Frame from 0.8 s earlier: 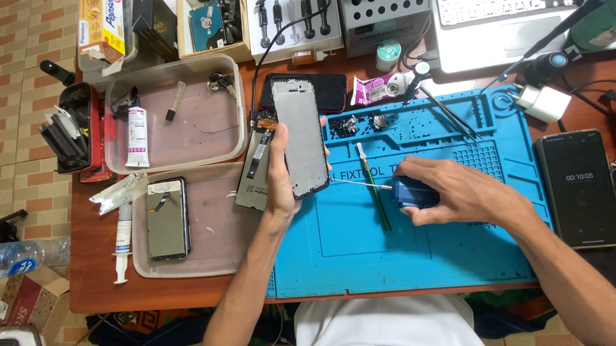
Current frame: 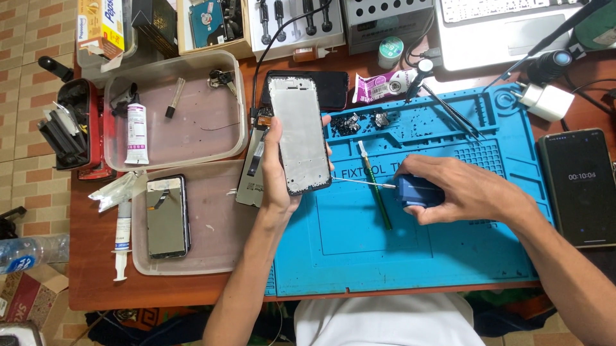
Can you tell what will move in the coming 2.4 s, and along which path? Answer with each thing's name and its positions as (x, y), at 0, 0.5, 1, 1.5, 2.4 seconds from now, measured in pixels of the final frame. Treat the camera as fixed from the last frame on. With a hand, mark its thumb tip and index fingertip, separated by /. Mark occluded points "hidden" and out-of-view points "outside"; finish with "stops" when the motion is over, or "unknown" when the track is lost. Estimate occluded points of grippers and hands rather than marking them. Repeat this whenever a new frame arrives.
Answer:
grey phone frame with black edges: (299, 135) (303, 134) (304, 135) (305, 133) (326, 142)
blue electric glue remover tool: (418, 191) (418, 194) (418, 196) (423, 192) (431, 182)
left hand: (275, 124)/(313, 103) (277, 123)/(316, 102) (278, 125)/(318, 103) (280, 128)/(317, 104) (306, 129)/(338, 130)
right hand: (409, 216)/(399, 188) (409, 222)/(397, 191) (410, 223)/(396, 191) (413, 217)/(404, 191) (422, 203)/(400, 176)

